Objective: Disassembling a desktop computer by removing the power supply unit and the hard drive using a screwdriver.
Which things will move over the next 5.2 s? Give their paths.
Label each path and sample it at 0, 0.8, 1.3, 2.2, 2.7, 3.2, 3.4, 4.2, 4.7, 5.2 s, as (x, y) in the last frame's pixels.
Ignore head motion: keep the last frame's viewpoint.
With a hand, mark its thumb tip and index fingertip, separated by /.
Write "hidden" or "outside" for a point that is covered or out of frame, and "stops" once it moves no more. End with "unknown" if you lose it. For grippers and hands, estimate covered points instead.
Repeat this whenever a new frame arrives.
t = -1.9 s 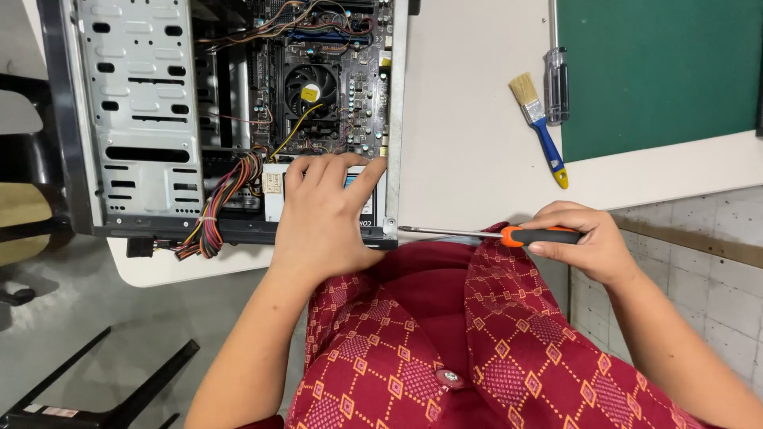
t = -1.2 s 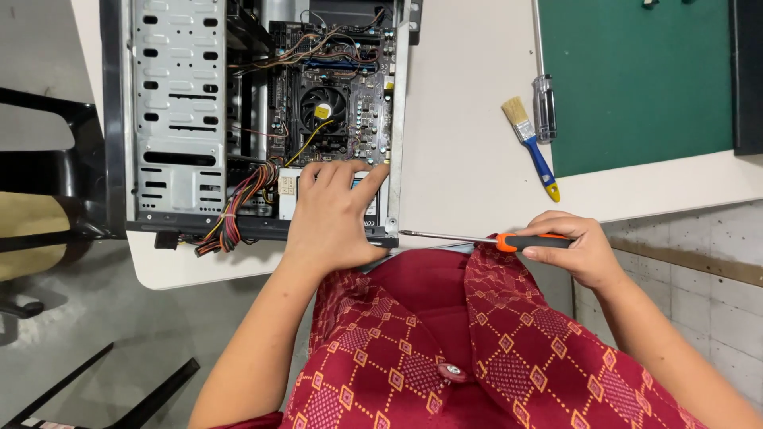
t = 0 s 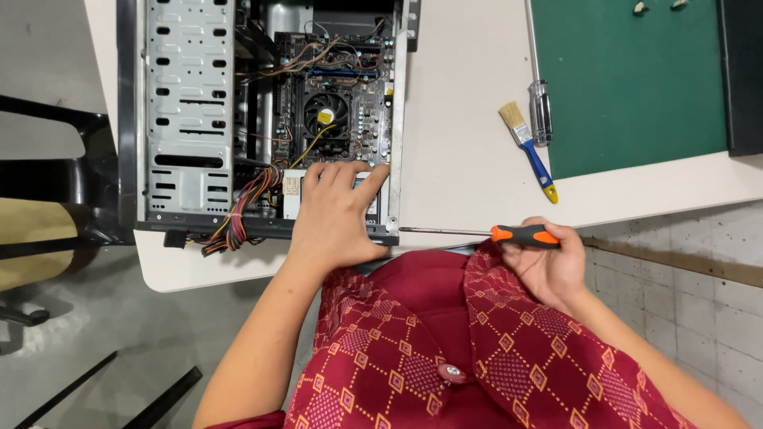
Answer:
orange and black screwdriver: (496, 234) (501, 221) (505, 218) (505, 213) (503, 222) (500, 212) stops
right hand: (548, 226)/(526, 228) (578, 196)/(551, 181) (568, 220)/(557, 196) (578, 223)/(561, 192) (568, 227)/(563, 195) (583, 186)/(547, 179) (560, 220)/(570, 202) (574, 194)/(554, 199) (567, 201)/(562, 193) (554, 206)/(543, 192)

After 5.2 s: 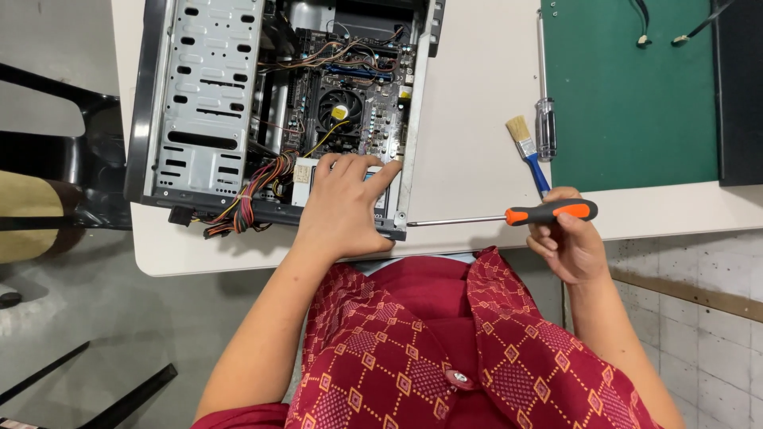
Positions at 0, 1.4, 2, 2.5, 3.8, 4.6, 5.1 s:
orange and black screwdriver: (510, 216) (500, 218) (502, 216) (495, 224) (421, 219) (428, 212) (573, 16)
left hand: (385, 239)/(397, 167) (386, 239)/(396, 167) (369, 249)/(337, 141) (369, 239)/(338, 157) (373, 233)/(338, 156) stops
right hand: (559, 213)/(549, 200) (542, 218)/(551, 198) (554, 217)/(563, 209) (540, 215)/(539, 205) (411, 232)/(408, 224) (407, 230)/(409, 229) (562, 47)/(568, 41)

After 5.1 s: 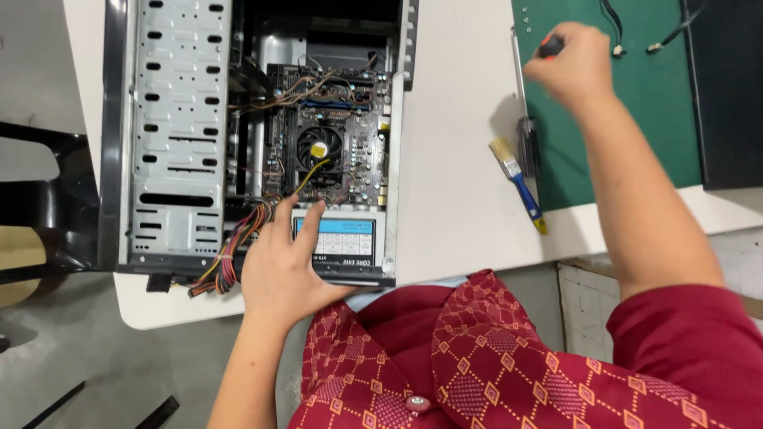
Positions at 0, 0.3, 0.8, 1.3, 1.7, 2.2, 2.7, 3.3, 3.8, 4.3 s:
orange and black screwdriver: (546, 49) (542, 25) (538, 26) (446, 178) (420, 168) stops
grey power supply unit with cables: (330, 240) (330, 240) (333, 241) (330, 242) (328, 240) (326, 231) (325, 232) (322, 230) (308, 218) (275, 206)
left hand: (366, 279)/(320, 204) (356, 273)/(322, 205) (355, 271)/(320, 207) (366, 275)/(319, 205) (332, 238)/(317, 194) (331, 218)/(306, 198) (327, 217)/(299, 211) (304, 210)/(285, 182) (296, 196)/(268, 171) (228, 205)/(205, 189)
right hand: (538, 68)/(544, 62) (542, 41)/(545, 34) (529, 37)/(529, 30) (444, 235)/(442, 235) (423, 224)/(420, 224) (333, 253)/(329, 203) (335, 261)/(327, 203) (334, 240)/(324, 201) (314, 261)/(289, 179) (268, 242)/(212, 187)

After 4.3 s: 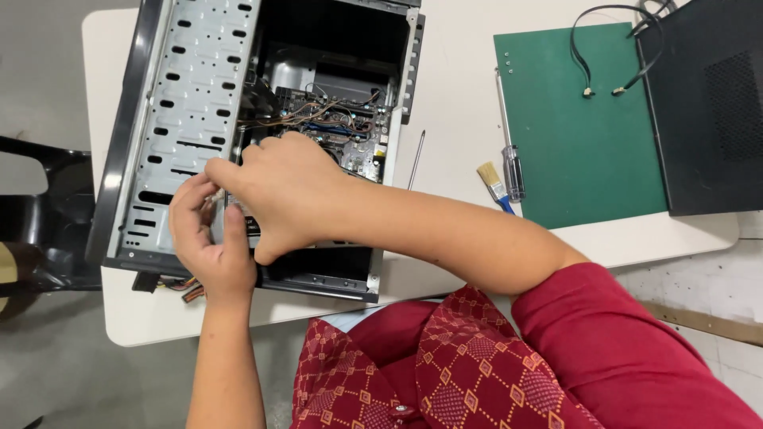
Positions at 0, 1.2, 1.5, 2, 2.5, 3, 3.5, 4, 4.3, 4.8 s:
grey power supply unit with cables: (277, 209) (506, 127) (572, 116) outside outside outside (679, 24) (663, 31) stops
black SATA cable: (620, 7) (620, 7) (620, 7) (620, 7) (618, 107) (709, 70) (707, 66) (705, 66) (701, 67) (424, 160)
left hand: (234, 202)/(213, 185) (382, 227)/(371, 147) (455, 194)/(467, 49) (557, 40)/outside outside (694, 16)/outside (625, 79)/(622, 13) (588, 103)/(608, 18) (564, 144)/(594, 65) (406, 45)/(393, 41)
right hand: (266, 242)/(221, 184) (508, 169)/(527, 74) (550, 179)/(616, 93) (640, 8)/outside (612, 100)/(610, 107) (645, 136)/(639, 138) (642, 135)/(638, 138) (637, 133)/(638, 134) (638, 138)/(642, 139) (494, 207)/(493, 189)

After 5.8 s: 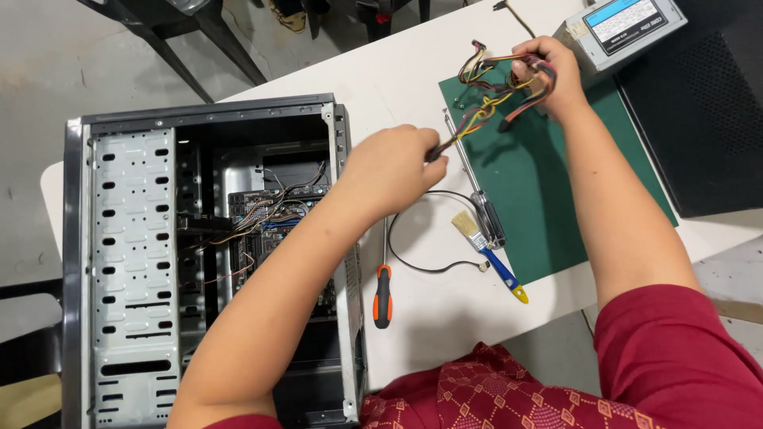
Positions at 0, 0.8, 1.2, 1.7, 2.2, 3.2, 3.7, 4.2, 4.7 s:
left hand: (442, 159)/(424, 165) (544, 136)/(550, 121) (552, 195)/(538, 151) (510, 241)/(536, 207) (448, 307)/(466, 273) (255, 259)/(268, 217) (251, 235)/(255, 218) (292, 259)/(266, 226) (266, 253)/(260, 242)
right hand: (513, 64)/(517, 56) (616, 93)/(595, 84) (534, 144)/(548, 126) (570, 140)/(563, 136) (546, 185)/(539, 134) (487, 167)/(479, 140) (332, 209)/(296, 192) (297, 240)/(291, 246) (307, 234)/(292, 242)

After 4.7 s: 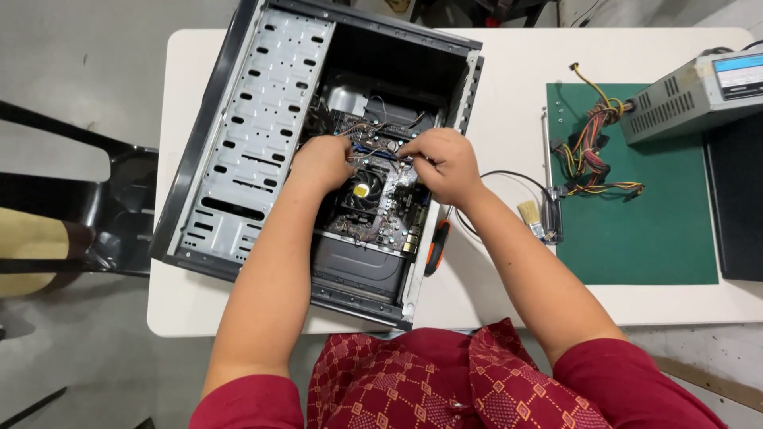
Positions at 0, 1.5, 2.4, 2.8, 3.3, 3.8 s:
orange and black screwdriver: (444, 225) (444, 225) (444, 225) (449, 224) (544, 175) (661, 88)
open desktop computer case: (324, 161) (324, 161) (324, 161) (321, 159) (311, 202) (374, 233)
left hand: (351, 170)/(346, 159) (355, 151)/(370, 144) (335, 110)/(355, 79) (302, 137)/(308, 64) (297, 154)/(341, 102) (392, 195)/(426, 156)
right hand: (415, 153)/(400, 155) (419, 156)/(401, 157) (544, 203)/(541, 193) (441, 279)/(435, 252) (533, 193)/(559, 177) (741, 125)/outside

